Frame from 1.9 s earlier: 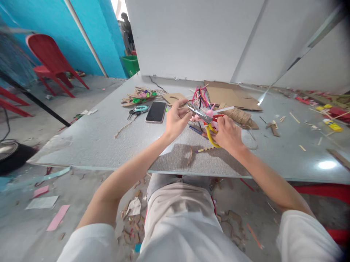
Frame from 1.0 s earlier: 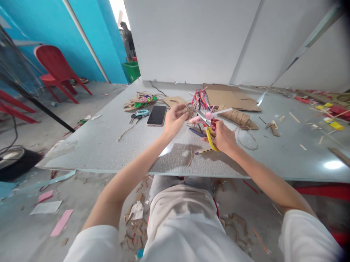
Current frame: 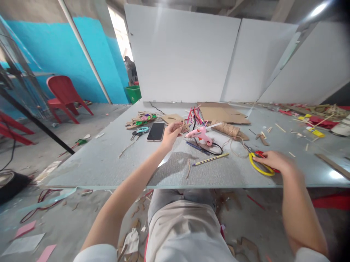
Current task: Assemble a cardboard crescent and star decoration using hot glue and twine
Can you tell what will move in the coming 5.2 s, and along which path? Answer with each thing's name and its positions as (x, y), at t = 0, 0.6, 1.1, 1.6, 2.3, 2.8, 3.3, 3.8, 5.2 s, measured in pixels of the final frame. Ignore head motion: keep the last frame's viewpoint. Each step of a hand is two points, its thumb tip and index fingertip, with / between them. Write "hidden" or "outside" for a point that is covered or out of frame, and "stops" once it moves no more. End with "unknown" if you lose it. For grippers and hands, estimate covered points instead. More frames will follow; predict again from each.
small cardboard star: (184, 127) (198, 135) (184, 151) stops
pink hot glue gun: (200, 134) (200, 134) (200, 134) (200, 134) (200, 134) (200, 134) (200, 134) (199, 132) (217, 130)
left hand: (184, 128)/(182, 125) (197, 137)/(194, 132) (156, 120)/(169, 126) (194, 140)/(188, 141) (192, 143)/(187, 143) (191, 140)/(190, 139) (177, 124)/(177, 128) (165, 117)/(161, 125) (186, 152)/(183, 147)

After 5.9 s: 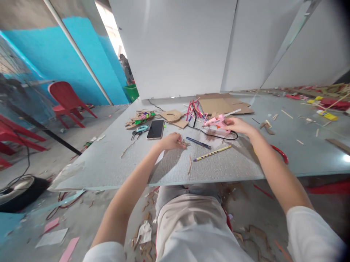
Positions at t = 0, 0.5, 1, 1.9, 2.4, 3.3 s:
small cardboard star: (184, 144) (178, 134) (178, 120) (170, 118) stops
pink hot glue gun: (216, 119) (215, 118) (212, 120) (206, 128) stops
left hand: (185, 147)/(180, 142) (180, 133)/(177, 132) (182, 125)/(177, 125) (165, 113)/(168, 116) (172, 120)/(169, 118) (171, 118)/(166, 120)

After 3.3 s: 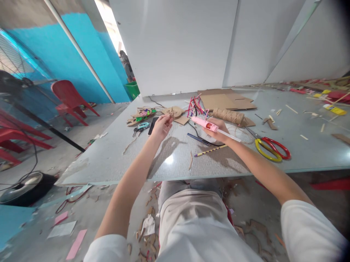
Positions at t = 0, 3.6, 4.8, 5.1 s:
small cardboard star: (171, 114) (182, 118) (183, 120) (189, 124)
pink hot glue gun: (205, 124) hidden (211, 119) (211, 119)
short piece of twine: (190, 161) (190, 161) (189, 153) (197, 128)
left hand: (171, 115)/(167, 117) (181, 124)/(180, 118) (181, 121)/(177, 120) (189, 125)/(184, 120)

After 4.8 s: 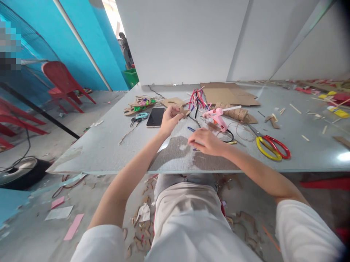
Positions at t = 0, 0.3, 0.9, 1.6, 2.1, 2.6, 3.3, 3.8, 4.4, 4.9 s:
small cardboard star: (184, 113) (190, 117) (195, 120) (195, 121) (193, 121) (194, 122) (193, 124) stops
short piece of twine: (189, 147) (199, 122) (201, 120) (201, 120) (200, 122) stops
left hand: (182, 114)/(178, 112) (190, 118)/(185, 113) (192, 124)/(193, 118) (197, 125)/(195, 120) (194, 125)/(193, 119) (194, 126)/(194, 120) (195, 128)/(193, 122) (197, 129)/(193, 123) (198, 126)/(194, 119) (198, 125)/(193, 118)
right hand: (190, 144)/(188, 145) (201, 123)/(200, 124) (201, 124)/(203, 118) (201, 124)/(205, 119) (202, 124)/(205, 119) (203, 123)/(206, 118) (202, 125)/(205, 121) (201, 126)/(204, 122) (202, 125)/(205, 121) (202, 125)/(205, 119)

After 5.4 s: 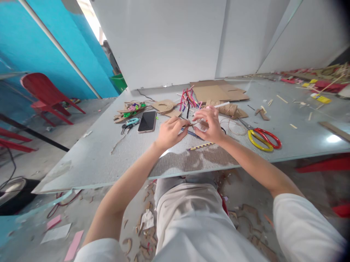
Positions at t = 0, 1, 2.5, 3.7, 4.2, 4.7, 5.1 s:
small cardboard star: (186, 125) (190, 127) (189, 127) (179, 118) stops
short piece of twine: (193, 123) (193, 125) (193, 127) (188, 114) stops
left hand: (187, 127)/(188, 124) (188, 129)/(189, 127) (188, 129)/(190, 126) (182, 117)/(172, 112) stops
right hand: (193, 128)/(194, 114) (192, 129)/(192, 116) (193, 129)/(192, 119) (198, 116)/(197, 111) (196, 117)/(199, 107) (197, 118)/(200, 109) (197, 116)/(201, 110)

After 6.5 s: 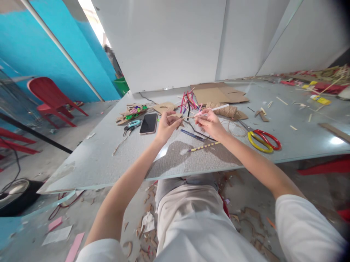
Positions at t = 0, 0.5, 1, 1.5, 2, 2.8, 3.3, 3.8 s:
small cardboard star: (180, 120) (180, 121) (180, 121) (184, 123) (185, 126) (188, 128) (185, 127) (185, 126)
short piece of twine: (189, 117) (189, 119) (189, 120) (191, 122) (192, 124) (193, 126) (192, 126) (191, 124)
left hand: (183, 120)/(174, 114) (183, 120)/(175, 115) (184, 120)/(175, 115) (185, 123)/(179, 120) (188, 128)/(188, 129) (192, 131)/(189, 131) (190, 128)/(187, 130) (187, 123)/(186, 128)
right hand: (196, 119)/(203, 114) (198, 116)/(202, 115) (200, 117)/(197, 116) (194, 126)/(195, 120) (192, 126)/(196, 124) (189, 129)/(197, 125) (189, 130)/(197, 125) (191, 125)/(196, 125)

